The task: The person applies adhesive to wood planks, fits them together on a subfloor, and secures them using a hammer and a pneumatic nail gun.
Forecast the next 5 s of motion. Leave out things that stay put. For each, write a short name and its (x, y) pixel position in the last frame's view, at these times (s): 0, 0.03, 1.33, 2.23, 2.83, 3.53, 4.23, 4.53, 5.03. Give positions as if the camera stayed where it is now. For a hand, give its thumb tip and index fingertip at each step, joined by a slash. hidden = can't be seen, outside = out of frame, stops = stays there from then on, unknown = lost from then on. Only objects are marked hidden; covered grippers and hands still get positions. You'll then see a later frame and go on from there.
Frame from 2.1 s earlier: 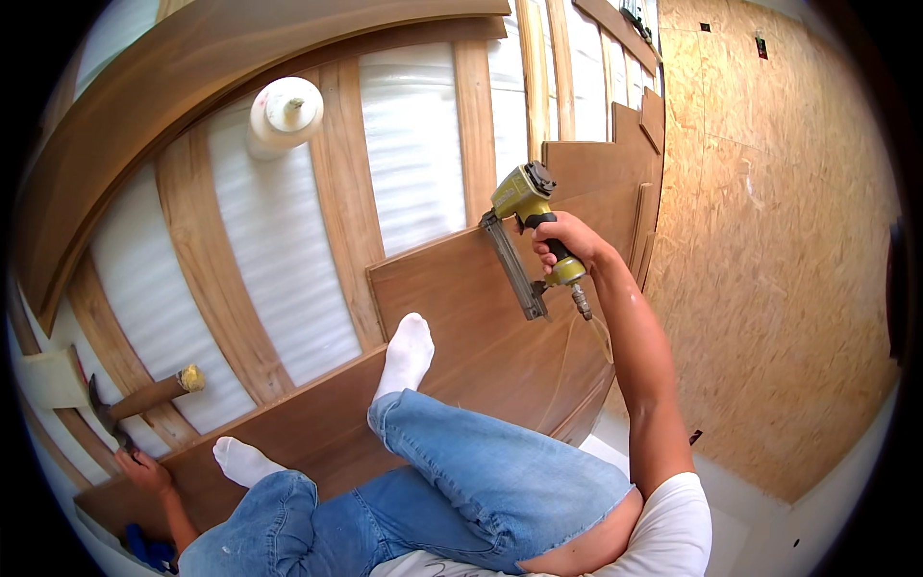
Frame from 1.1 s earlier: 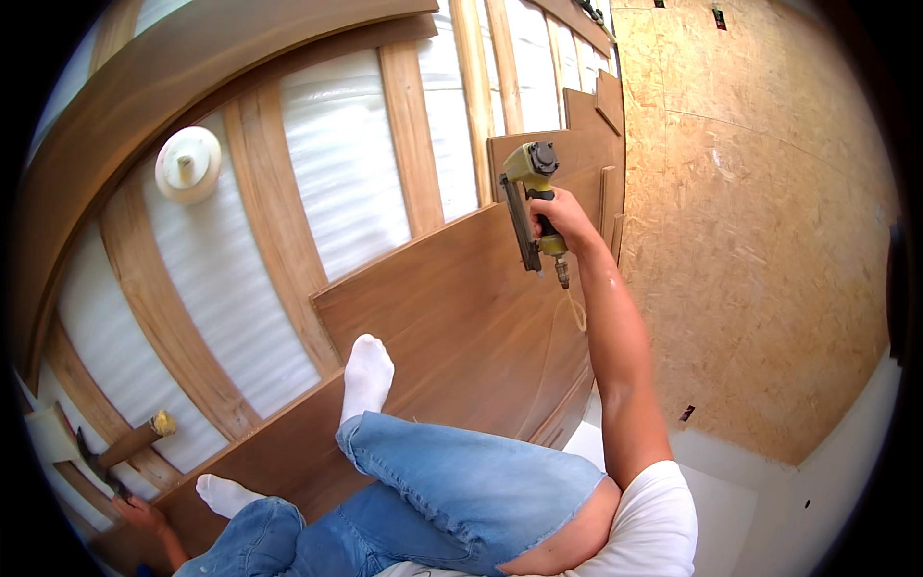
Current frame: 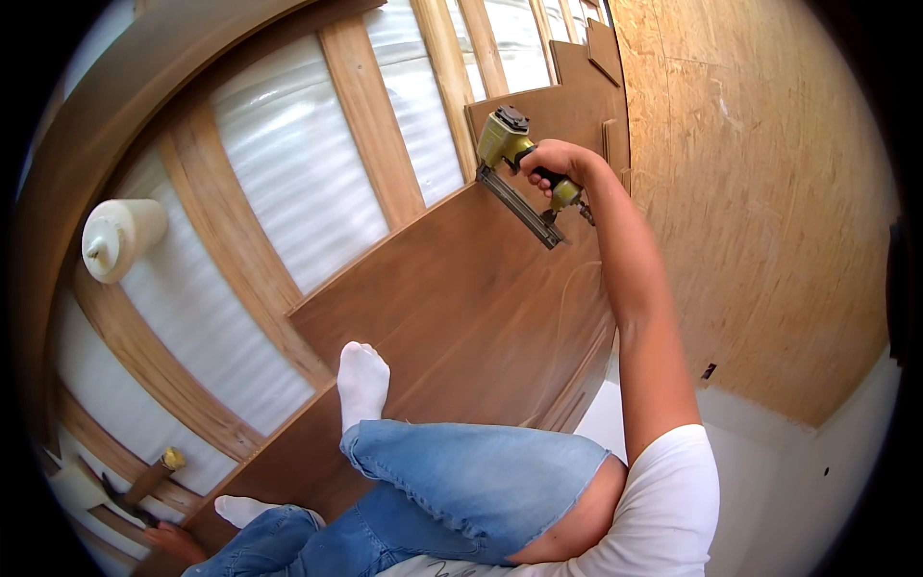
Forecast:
olive-green pneumatic nail gun: (522, 162) (524, 163) (503, 268) (485, 267) (495, 290) stops
claw hammer with wooden handle: (147, 483) (147, 483) (147, 483) (147, 483) (145, 475) (144, 464) (210, 477) (321, 302) (386, 172)
left hand: (155, 523)/(151, 524) (156, 523)/(151, 524) (153, 503)/(142, 509) (137, 484)/(126, 473) (137, 481)/(124, 476) (130, 472)/(124, 466) (173, 482)/(172, 463) unknown
right hand: (525, 177)/(521, 179) (525, 177)/(522, 179) (475, 278)/(517, 264) (453, 280)/(495, 265) (375, 373)/(374, 346) (317, 528)/(302, 515) (235, 432)/(229, 422) (361, 336)/(369, 319) (391, 208)/(412, 194)

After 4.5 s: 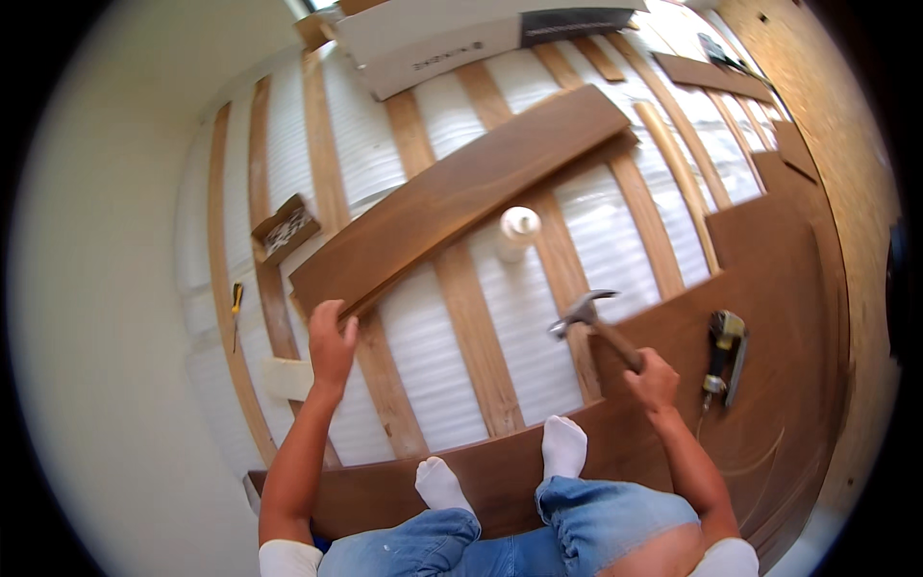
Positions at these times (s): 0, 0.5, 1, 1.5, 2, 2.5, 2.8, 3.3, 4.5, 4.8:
claw hammer with wooden handle: (609, 335) (658, 260) (644, 253) (641, 255) (638, 278) stops
brown floor plank with tan underside: (459, 190) (459, 190) (466, 199) (414, 166) (435, 177) (589, 218) (641, 235) (635, 315) (445, 219) (409, 413)
left hand: (355, 324)/(345, 306) (316, 305)/(312, 311) (306, 296)/(310, 306) (246, 255)/(252, 254) (251, 326)/(241, 317) (432, 429)/(420, 413) (456, 451)/(459, 449) (449, 454)/(454, 443) (266, 428)/(278, 389) (253, 464)/(269, 442)
right hand: (629, 368)/(638, 357) (661, 286)/(675, 279) (654, 280)/(667, 274) (635, 244)/(634, 234) (522, 158)/(492, 174) (599, 199)/(559, 194) (555, 230)/(520, 244) (591, 220)/(587, 236) (497, 276)/(488, 282) (382, 388)/(417, 372)

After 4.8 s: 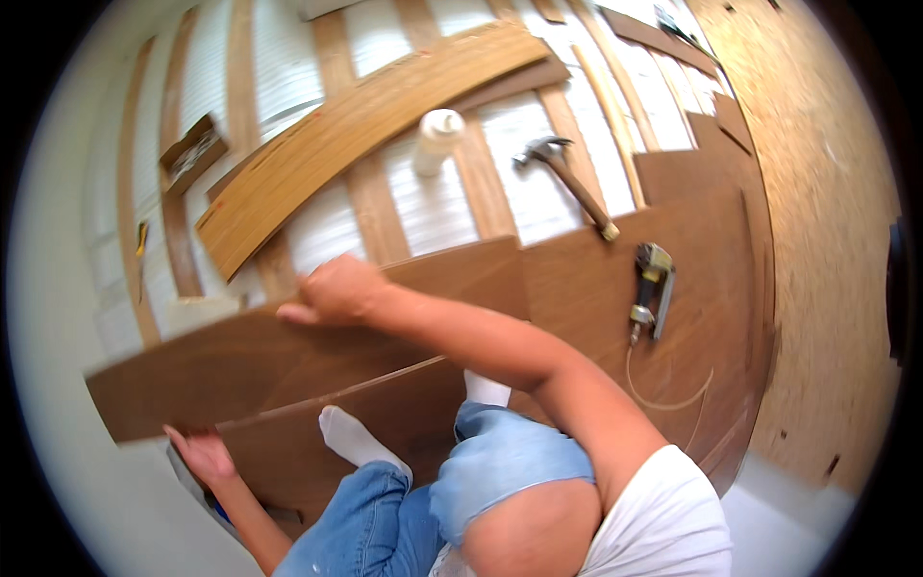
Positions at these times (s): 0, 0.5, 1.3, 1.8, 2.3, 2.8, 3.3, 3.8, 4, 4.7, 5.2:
brown floor plank with tan underside: (317, 343) (346, 361) (336, 363) (335, 361) (340, 359) (348, 342) (327, 321) (295, 288) (258, 287) stops
white glue bottle: (437, 140) (437, 140) (437, 140) (437, 140) (437, 140) (376, 166) (471, 174) (400, 272) (286, 329) (110, 510) (131, 479)
off-white rectangular tapping block: (203, 312) (203, 312) (203, 312) (203, 312) (203, 312) (203, 312) (195, 302) (182, 285) stops
left hand: (168, 431)/(179, 401) (215, 431)/(226, 417) (243, 418)/(265, 417) (255, 412)/(270, 421) (301, 400)/(257, 381) (303, 397)/(257, 367) (288, 378)/(249, 333) (252, 351)/(221, 325) (236, 414)/(217, 409) (247, 451)/(230, 450) (249, 449)/(231, 449)
right hand: (286, 317)/(324, 298) (311, 336)/(338, 321) (355, 326)/(353, 309) (368, 323)/(356, 303) (473, 185)/(492, 167) (433, 152)/(447, 132) (515, 169)/(534, 149) (497, 262)/(496, 235) (449, 292)/(442, 230) (199, 358)/(202, 330) (183, 366)/(191, 344)

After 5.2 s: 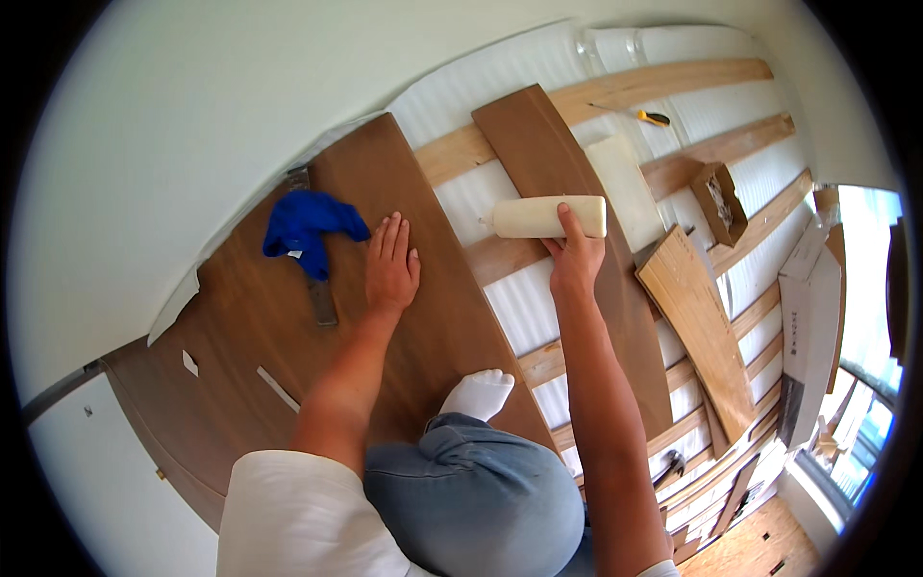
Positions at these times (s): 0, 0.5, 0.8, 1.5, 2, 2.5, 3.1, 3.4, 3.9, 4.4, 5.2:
white glue bottle: (548, 218) (488, 158) (467, 144) (522, 244) (585, 372) (614, 465) (608, 468) (629, 457) (648, 494) (629, 482) (611, 464)
left hand: (412, 251)/(406, 221) (415, 256)/(407, 224) (415, 257)/(407, 225) (411, 254)/(404, 224) (404, 243)/(401, 215) (390, 229)/(387, 202) (376, 213)/(374, 187) (375, 211)/(372, 185) (377, 213)/(373, 187) (368, 202)/(365, 177) (372, 202)/(367, 177)
right hand: (563, 207)/(572, 204) (501, 152)/(521, 149) (479, 138)/(502, 135) (533, 240)/(545, 236) (579, 371)/(591, 361) (610, 464)/(618, 454) (593, 471)/(607, 452) (612, 458)/(627, 440) (663, 490)/(661, 484) (629, 472)/(639, 473) (590, 464)/(610, 461)

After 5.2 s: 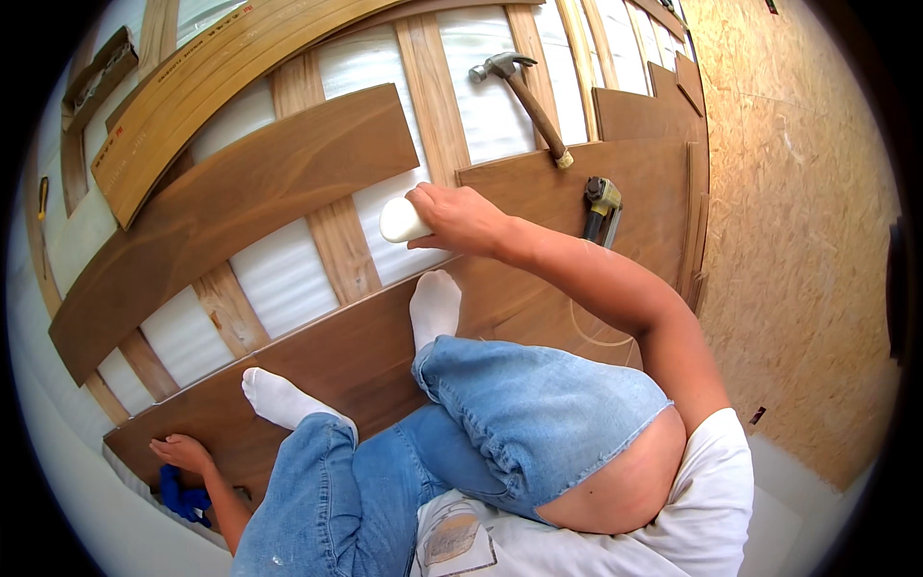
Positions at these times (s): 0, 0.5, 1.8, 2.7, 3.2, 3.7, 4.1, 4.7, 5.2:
brown floor plank with tan underside: (224, 205) (224, 205) (232, 212) (264, 261) (279, 282) (285, 279) (274, 290) (260, 290) (260, 290)
white glue bottle: (414, 221) (400, 164) (561, 52) stops
short red pencil: hidden hidden hidden (158, 256) (158, 263) (130, 272) (127, 266) (137, 254) (96, 203)
left hand: (164, 437)/(150, 439) (164, 437)/(150, 438) (170, 261)/(141, 212) (189, 281)/(172, 263) (189, 287)/(177, 285) (155, 317)/(137, 325) (167, 305)/(146, 320) (137, 268)/(132, 267) (98, 215)/(94, 218)
right hand: (416, 243)/(422, 207) (401, 188)/(409, 147) (415, 103)/(402, 86) (314, 190)/(333, 165) (353, 212)/(374, 196) (371, 203)/(382, 196) (389, 196)/(395, 191) (529, 119)/(539, 94) (521, 123)/(523, 118)

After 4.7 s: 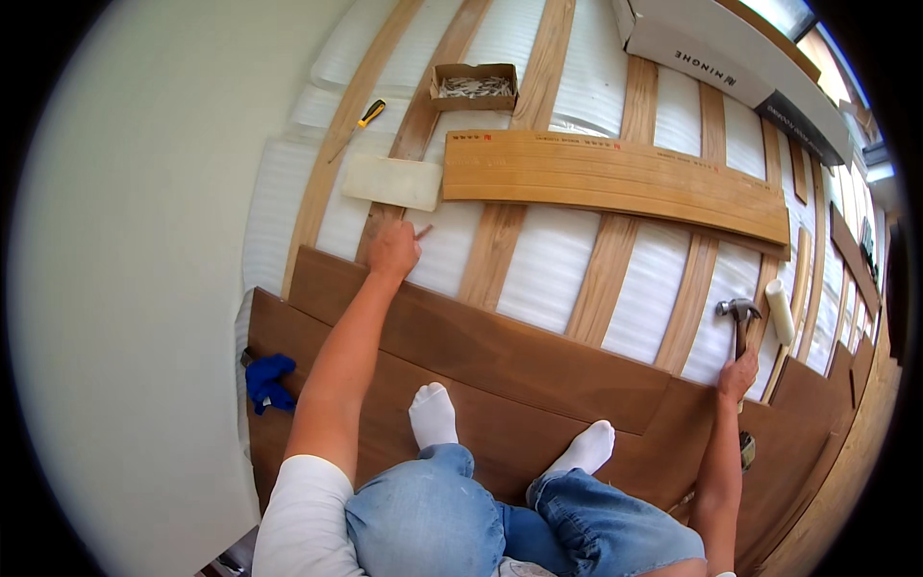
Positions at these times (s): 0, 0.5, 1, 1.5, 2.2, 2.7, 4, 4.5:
claw hammer with wooden handle: (740, 340) (732, 349) (715, 366) (630, 291) (487, 266) (588, 272) (566, 280) (571, 295)
short red pencil: (421, 234) (422, 172) hidden hidden hidden hidden hidden hidden
left hand: (412, 241)/(410, 236) (417, 180)/(412, 179) (456, 118)/(448, 99) (412, 284)/(394, 259) (417, 286)/(395, 261) (413, 285)/(399, 265) (412, 289)/(401, 272) (410, 304)/(391, 276)
right hand: (734, 359)/(751, 342) (727, 360)/(730, 356) (706, 378)/(711, 376) (642, 310)/(650, 294) (520, 274)/(516, 253) (599, 290)/(600, 272) (589, 299)/(582, 277) (586, 310)/(588, 285)

